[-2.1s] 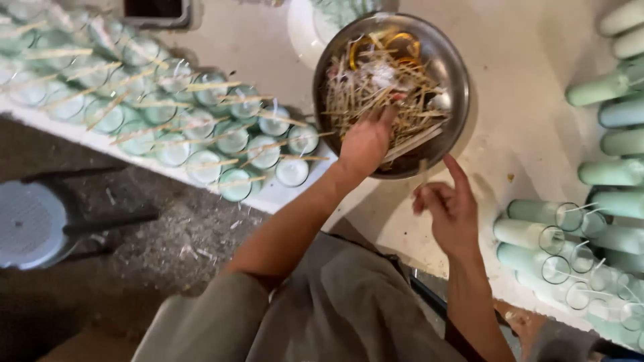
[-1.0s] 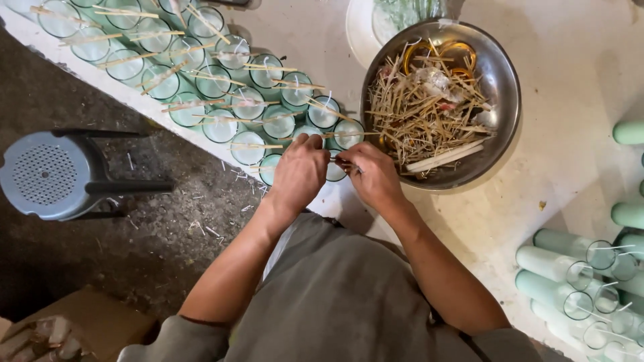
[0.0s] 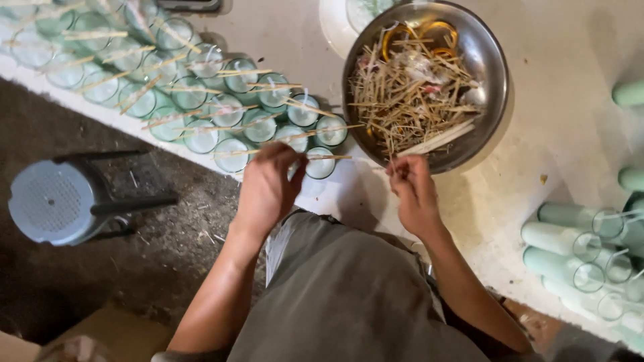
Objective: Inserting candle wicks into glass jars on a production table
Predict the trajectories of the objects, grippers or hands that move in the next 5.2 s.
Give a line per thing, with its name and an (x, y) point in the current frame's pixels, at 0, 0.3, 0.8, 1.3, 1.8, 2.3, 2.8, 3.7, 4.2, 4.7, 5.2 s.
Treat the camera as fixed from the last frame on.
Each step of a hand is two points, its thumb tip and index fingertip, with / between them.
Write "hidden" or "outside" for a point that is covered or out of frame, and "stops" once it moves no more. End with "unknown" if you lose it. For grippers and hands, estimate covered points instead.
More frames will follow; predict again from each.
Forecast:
glass candle jar: (562, 239) (562, 239) (562, 239) (528, 235) (502, 246) (510, 249) (515, 250) (515, 250) (501, 246) (315, 207) (304, 192)
thin wooden stick: (392, 167) (433, 211) (573, 277) (582, 304) (559, 270) (561, 273) (522, 243) (514, 238) (507, 247) (314, 209) (307, 197)
left hand: (309, 164)/(308, 162) (435, 204)/(438, 198) (581, 278)/(601, 276) (545, 254)/(554, 265) (511, 260)/(516, 254) (534, 248)/(538, 251) (523, 238)/(534, 239) (505, 238)/(511, 233) (467, 226)/(458, 215) (309, 224)/(297, 190) (310, 210)/(289, 209)
right hand: (398, 175)/(398, 169) (434, 221)/(437, 214) (576, 292)/(571, 287) (587, 316)/(590, 314) (569, 283)/(569, 279) (571, 286)/(572, 283) (535, 258)/(535, 253) (535, 251)/(533, 247) (493, 250)/(546, 228) (310, 224)/(310, 192) (407, 118)/(406, 113)

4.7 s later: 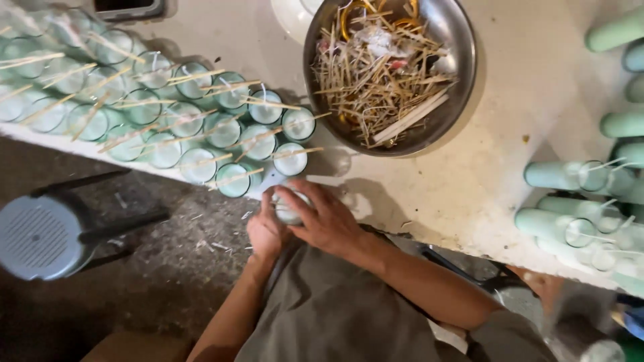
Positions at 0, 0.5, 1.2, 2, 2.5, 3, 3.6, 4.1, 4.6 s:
glass candle jar: (291, 204) (281, 193) stops
glass candle jar: (565, 175) (565, 175) (565, 175) (565, 175) (565, 175) (565, 175) (489, 205) stops
thin wooden stick: hidden hidden (425, 90) (540, 167) (566, 214) (577, 222) (546, 239) (523, 210) (492, 195)
left hand: (292, 220)/(274, 189) (290, 206)/(269, 209) (386, 165)/(384, 158) (528, 160)/(529, 149) (566, 199)/(565, 194) (593, 211)/(613, 211) (499, 221)/(503, 229) (514, 196)/(509, 192) (496, 190)/(493, 187)
right hand: (287, 222)/(279, 191) (372, 99)/(371, 93) (410, 99)/(422, 99) (567, 174)/(578, 182) (585, 227)/(594, 220) (579, 235)/(589, 228) (552, 250)/(556, 247) (536, 225)/(537, 218) (499, 207)/(502, 199)

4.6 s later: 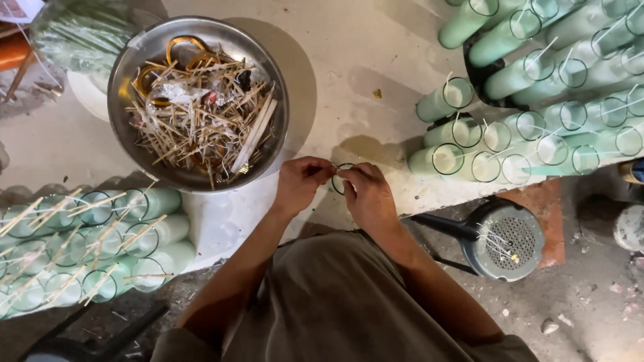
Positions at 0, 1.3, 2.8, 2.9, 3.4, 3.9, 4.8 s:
steel bowl of wooden sticks: (197, 104) (197, 104) (199, 101) (204, 100) (304, 69) stops
glass candle jar: (344, 180) (214, 215) (184, 203) stops
thin wooden stick: (337, 172) (210, 218) (173, 208) stops
left hand: (333, 168)/(332, 165) (222, 275)/(218, 288) (259, 171)/(253, 156) (274, 162)/(274, 153) (353, 147)/(345, 133) (307, 119)/(313, 117) (353, 104)/(361, 91)
right hand: (346, 181)/(340, 173) (208, 239)/(190, 190) (243, 105)/(251, 97) (250, 100)/(256, 89) (333, 72)/(338, 69) (317, 75)/(326, 81) (408, 162)/(410, 147)

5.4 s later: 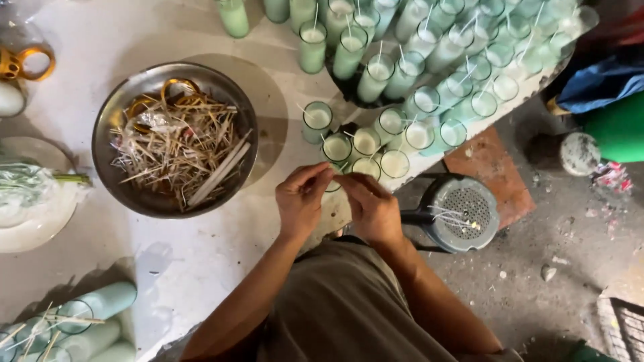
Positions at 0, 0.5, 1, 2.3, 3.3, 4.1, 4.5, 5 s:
glass candle jar: (330, 181) (330, 181) (330, 181) (328, 177) (111, 337) stops
thin wooden stick: (333, 175) (365, 171) (320, 167) (330, 176) (94, 346) stops
thin wooden stick: hidden hidden hidden hidden hidden hidden (267, 186) (365, 187)
left hand: (331, 171)/(329, 164) (343, 162)/(349, 150) (315, 165)/(312, 154) (251, 224)/(246, 227) (137, 331)/(146, 328) (112, 220)/(102, 215) (264, 186)/(262, 180) (320, 161)/(333, 161)
right hand: (347, 186)/(331, 179) (382, 179)/(370, 171) (334, 180)/(321, 171) (329, 199)/(328, 198) (90, 359)/(80, 359) (176, 195)/(171, 187) (280, 199)/(272, 193) (372, 197)/(366, 189)

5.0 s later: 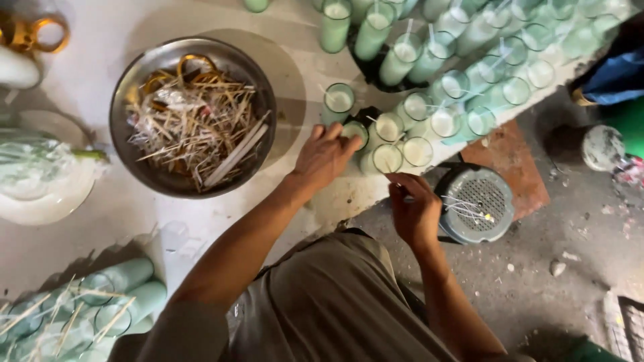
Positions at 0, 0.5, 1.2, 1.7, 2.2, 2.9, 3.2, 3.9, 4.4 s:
glass candle jar: (351, 138) (287, 192) (273, 197) stops
thin wooden stick: (387, 175) (323, 182) (289, 187) (278, 185) (279, 183) (281, 183) stops
left hand: (340, 146)/(354, 146) (297, 212)/(288, 199) (267, 187)/(264, 181) (266, 188)/(266, 184) (268, 189)/(270, 184) (271, 188)/(272, 183) (271, 187)/(271, 180) (275, 189)/(273, 181) (277, 184)/(272, 181)
right hand: (394, 186)/(388, 177) (332, 188)/(323, 185) (297, 189)/(290, 190) (278, 191)/(271, 185) (275, 190)/(271, 188) (279, 189)/(273, 186) (284, 190)/(276, 190) (289, 187)/(282, 191) (291, 186)/(282, 189)

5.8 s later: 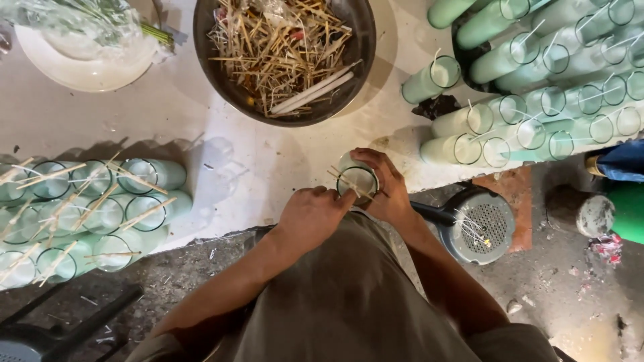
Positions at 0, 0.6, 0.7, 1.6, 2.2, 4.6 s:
glass candle jar: (356, 179) (361, 171) (367, 168) (202, 234) (187, 235) hidden
thin wooden stick: (351, 184) (358, 168) (367, 166) (201, 234) (186, 237) hidden
left hand: (338, 202)/(348, 198) (344, 200)/(343, 193) (223, 144)/(229, 142) (203, 247)/(171, 239) (221, 244)/(212, 258) (457, 79)/(491, 58)
right hand: (352, 184)/(354, 153) (348, 188)/(352, 149) (352, 179)/(361, 147) (203, 247)/(170, 222) (287, 88)/(289, 85) (457, 159)/(447, 156)

